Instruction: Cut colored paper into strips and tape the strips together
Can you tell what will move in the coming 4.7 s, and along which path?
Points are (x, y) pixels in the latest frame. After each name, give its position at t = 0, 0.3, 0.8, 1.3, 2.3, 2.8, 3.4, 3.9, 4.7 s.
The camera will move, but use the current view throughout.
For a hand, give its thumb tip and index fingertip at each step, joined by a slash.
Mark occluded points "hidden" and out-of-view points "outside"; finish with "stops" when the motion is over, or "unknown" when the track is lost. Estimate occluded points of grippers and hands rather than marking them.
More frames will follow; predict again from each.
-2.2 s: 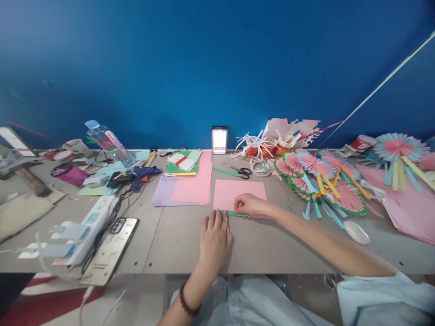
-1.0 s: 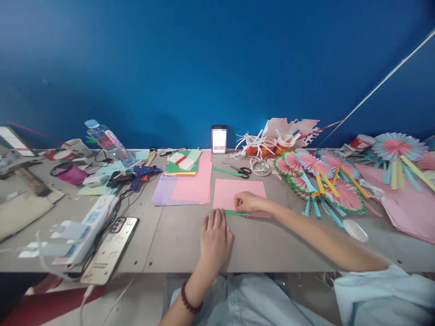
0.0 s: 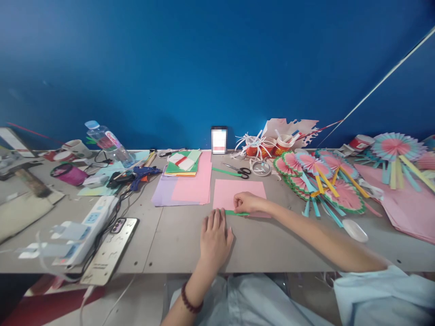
left hand: (227, 228)/(225, 209) (228, 228)/(225, 209) (235, 230)/(236, 212) (235, 231)/(236, 212) (235, 231)/(236, 213) (235, 231)/(237, 213) (229, 229)/(229, 211) (220, 228)/(221, 211) (221, 230)/(222, 215)
right hand: (237, 213)/(237, 210) (236, 212)/(237, 210) (236, 212)/(238, 210) (242, 212)/(243, 210) (242, 212)/(245, 211) (253, 211)/(253, 209) (245, 232)/(235, 214) (253, 233)/(243, 214) (249, 184)/(243, 181)

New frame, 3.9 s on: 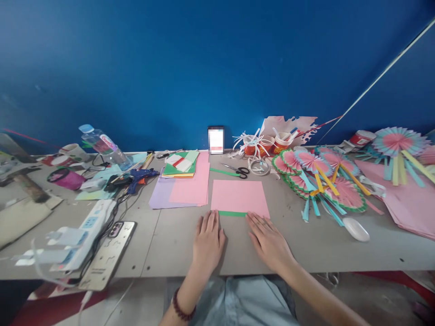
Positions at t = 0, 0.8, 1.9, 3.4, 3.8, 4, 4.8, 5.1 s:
green paper strip: (225, 173) (226, 174) (256, 193) (270, 208) stops
left hand: (219, 230)/(219, 212) (219, 232)/(221, 216) (219, 232)/(221, 215) (218, 232)/(220, 215) (224, 233)/(227, 217) (241, 233)/(242, 217) (248, 231)/(248, 214) (248, 231)/(248, 214)
right hand: (252, 234)/(242, 215) (247, 184)/(241, 181) (269, 199)/(266, 196) (287, 198)/(285, 197) (276, 216)/(269, 208) (266, 225)/(257, 215) (260, 224)/(252, 214) (261, 224)/(251, 213)

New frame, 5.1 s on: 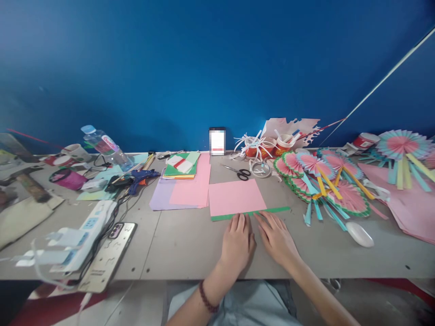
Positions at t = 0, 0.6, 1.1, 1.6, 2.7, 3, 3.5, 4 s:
left hand: (249, 233)/(249, 216) (255, 231)/(253, 214) (254, 230)/(252, 224) (253, 231)/(252, 224) (267, 225)/(268, 217) stops
right hand: (262, 227)/(252, 216) (267, 222)/(257, 210) (279, 220)/(268, 213) (279, 221)/(268, 213) (275, 213)/(268, 209) (273, 209)/(271, 211) stops

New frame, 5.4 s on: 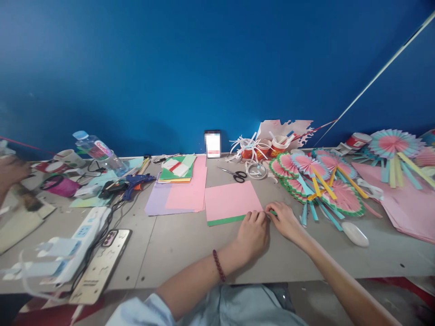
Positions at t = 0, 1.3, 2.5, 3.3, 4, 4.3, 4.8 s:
green paper strip: (268, 214) (263, 214) (264, 217) (250, 211) (228, 197) stops
short green paper piece: hidden (275, 206) (265, 199) stops
white tape roll: (256, 170) (256, 170) (256, 170) (256, 170) (256, 170) (255, 170) (262, 160)
left hand: (267, 230)/(266, 219) (265, 233)/(264, 217) (263, 231)/(265, 225) (258, 210)/(258, 211) (229, 197)/(229, 201) (227, 196)/(224, 200) (228, 197)/(225, 200)
right hand: (269, 211)/(266, 214) (273, 203)/(271, 204) (267, 216)/(267, 218) (259, 205)/(254, 206) (260, 180)/(257, 179) (260, 176)/(259, 177) (267, 167)/(266, 167)

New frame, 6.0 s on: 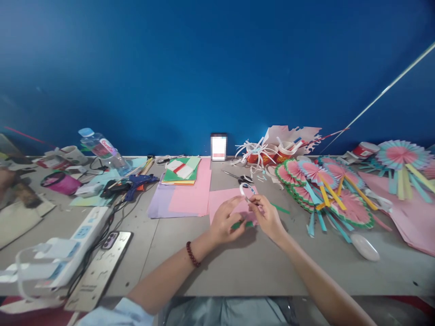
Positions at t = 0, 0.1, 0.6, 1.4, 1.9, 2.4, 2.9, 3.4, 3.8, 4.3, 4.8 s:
green paper strip: (237, 223) (237, 223) (236, 222) (232, 208) (233, 206) (236, 206) (233, 199) (232, 198) (233, 200) (235, 201) (238, 205)
white tape roll: (247, 192) (247, 192) (246, 196) (248, 202) (255, 198) (246, 205) (253, 207) (251, 218) (254, 229) (264, 237) (263, 236)
left hand: (243, 222)/(245, 222) (244, 221)/(245, 222) (244, 223)/(244, 225) (237, 208)/(235, 213) (237, 207)/(233, 209) (241, 207)/(239, 207) (232, 196)/(232, 202) (232, 197)/(229, 199) (234, 198)/(228, 196) (239, 203)/(236, 205) (243, 208)/(240, 211)
right hand: (250, 203)/(249, 204) (250, 204)/(249, 204) (250, 203)/(249, 200) (247, 205)/(247, 205) (253, 198)/(254, 198) (245, 210)/(249, 197) (254, 200)/(252, 200) (247, 207)/(249, 206) (246, 209)/(247, 209) (242, 208)/(242, 210) (242, 207)/(241, 209)

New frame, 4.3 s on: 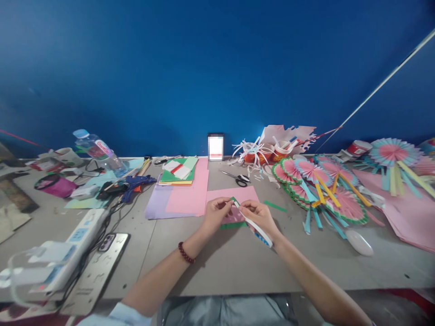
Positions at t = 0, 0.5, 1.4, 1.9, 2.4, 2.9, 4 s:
left hand: (236, 202)/(233, 204) (240, 207)/(238, 210) (241, 207)/(240, 212) (241, 208)/(241, 210) (240, 206)/(241, 212) (237, 203)/(237, 215) (235, 201)/(232, 216)

